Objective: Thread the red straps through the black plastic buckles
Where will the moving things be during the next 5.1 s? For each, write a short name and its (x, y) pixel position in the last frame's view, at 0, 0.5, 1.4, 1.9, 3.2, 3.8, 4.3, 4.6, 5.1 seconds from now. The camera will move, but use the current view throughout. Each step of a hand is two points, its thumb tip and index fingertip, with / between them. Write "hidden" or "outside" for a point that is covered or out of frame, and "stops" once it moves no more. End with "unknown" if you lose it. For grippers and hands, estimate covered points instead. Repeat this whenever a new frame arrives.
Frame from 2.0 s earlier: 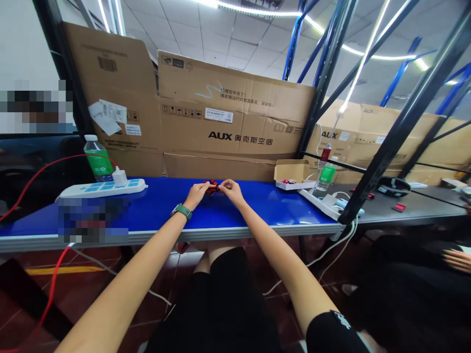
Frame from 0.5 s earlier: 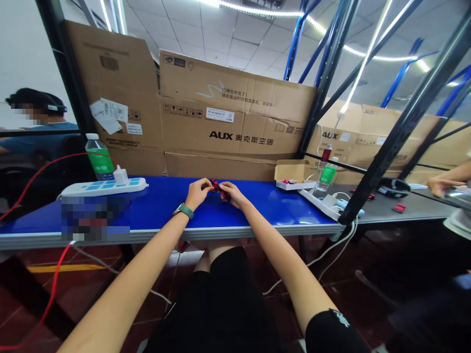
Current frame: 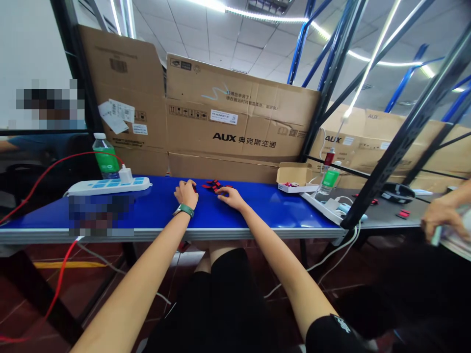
red strap: hidden (168, 181) (194, 185) (194, 185) (191, 185) (196, 184) (200, 183) stops
red strap: (223, 193) (230, 190) stops
left hand: (195, 193)/(196, 186) (193, 190)/(190, 183) (197, 189)/(198, 186) (198, 190)/(195, 184) (196, 190)/(193, 189) (204, 187)/(201, 182) (204, 185)/(201, 180) (203, 180)/(203, 178) (201, 184)/(201, 183)
right hand: (220, 196)/(217, 192) (231, 196)/(230, 192) (230, 196)/(232, 192) (230, 196)/(232, 192) (210, 192)/(209, 191) unknown

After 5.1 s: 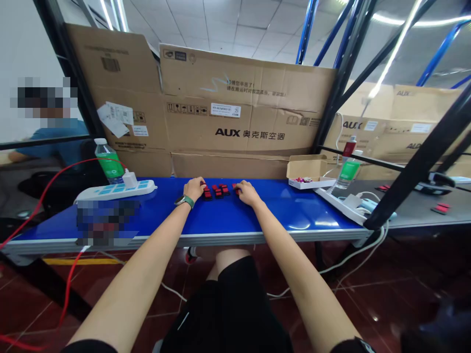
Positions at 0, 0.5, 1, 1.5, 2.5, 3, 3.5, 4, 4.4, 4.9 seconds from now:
red strap: (205, 187) (209, 192) (210, 193) (210, 193) (210, 193) (203, 194) (210, 193) (213, 190) (220, 191) (223, 190)
black plastic buckle: (205, 188) (207, 191) (210, 194) (210, 194) (210, 194) (212, 194) (214, 194) (218, 190) (220, 192) (223, 192)
black plastic buckle: (238, 191) (229, 194) stops
left hand: (205, 187)/(205, 186) (211, 194)/(210, 191) (205, 197)/(205, 191) (206, 197)/(204, 190) (204, 197)/(208, 186) (205, 196)/(203, 194) (209, 190)/(209, 192) (215, 194)/(217, 193) (217, 196)/(218, 190) (215, 194)/(215, 188)

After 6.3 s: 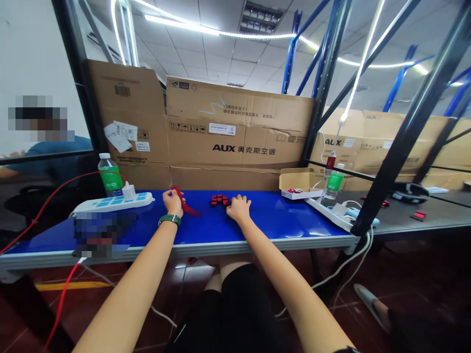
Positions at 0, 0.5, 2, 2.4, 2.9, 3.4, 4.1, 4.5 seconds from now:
red strap: (185, 205) (186, 218) hidden hidden hidden hidden hidden hidden
black plastic buckle: (229, 208) (240, 207) stops
left hand: (175, 191)/(174, 190) (194, 205)/(192, 203) (217, 211)/(217, 207) (217, 212)/(214, 209) (217, 209)/(214, 203) (217, 206)/(214, 200) (216, 208)/(215, 202) (214, 209)/(213, 203)
right hand: (230, 205)/(232, 202) (214, 214)/(212, 210) (221, 205)/(220, 205) (219, 205)/(220, 206) (221, 201)/(223, 204) (226, 194)/(227, 200) (225, 195)/(227, 200) (231, 190)/(229, 198)

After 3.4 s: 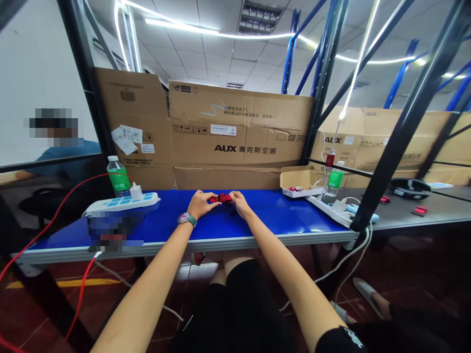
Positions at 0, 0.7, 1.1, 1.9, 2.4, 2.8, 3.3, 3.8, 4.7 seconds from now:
red strap: (220, 198) (218, 200) (221, 201) (218, 201) (202, 191) (192, 204) (217, 218) (208, 216) (195, 199)
black plastic buckle: (222, 199) (223, 200) (224, 201) (220, 202) (226, 198) (233, 219) stops
left hand: (220, 204)/(217, 198) (219, 206)/(218, 200) (217, 207)/(216, 201) (216, 200)/(213, 197) (189, 186)/(186, 183) (187, 182)/(187, 181) (213, 202)/(211, 201) (208, 202)/(209, 201) (202, 204)/(198, 201)
right hand: (228, 193)/(230, 199) (228, 194)/(229, 199) (233, 189)/(232, 196) (216, 206)/(217, 201) (228, 201)/(226, 196) (240, 205)/(242, 195) (234, 202)/(229, 201) (228, 203)/(228, 202) (234, 200)/(232, 195)

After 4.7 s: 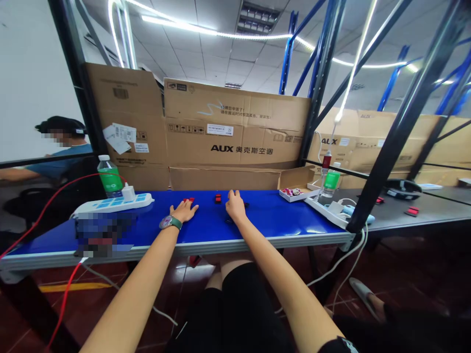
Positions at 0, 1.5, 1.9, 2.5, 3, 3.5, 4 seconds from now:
red strap: (191, 200) (181, 207) stops
left hand: (198, 206)/(193, 203) (216, 206)/(215, 200) (217, 208)/(216, 203) (217, 208)/(215, 201) (214, 204)/(212, 196) stops
right hand: (231, 202)/(228, 196) (219, 201)/(221, 204) (219, 202)/(220, 205) (219, 202)/(220, 204) (222, 200)/(225, 202) stops

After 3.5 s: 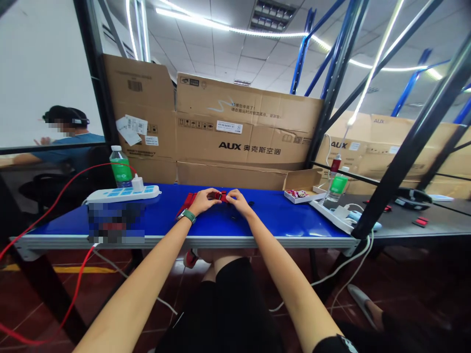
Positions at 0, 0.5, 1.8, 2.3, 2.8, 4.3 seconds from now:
red strap: (221, 197) (221, 197) (222, 200) (213, 189) (205, 196) (198, 217)
black plastic buckle: (220, 197) (222, 197) (222, 200) (229, 195) (230, 211) hidden
left hand: (222, 203)/(220, 195) (221, 202)/(220, 194) (221, 199)/(218, 199) (200, 186)/(198, 185) (197, 180)/(194, 181) (209, 204)/(208, 204)
right hand: (225, 197)/(227, 201) (228, 198)/(230, 202) (222, 202)/(220, 197) (231, 199)/(229, 194) (231, 205)/(228, 197) (233, 202)/(235, 198)

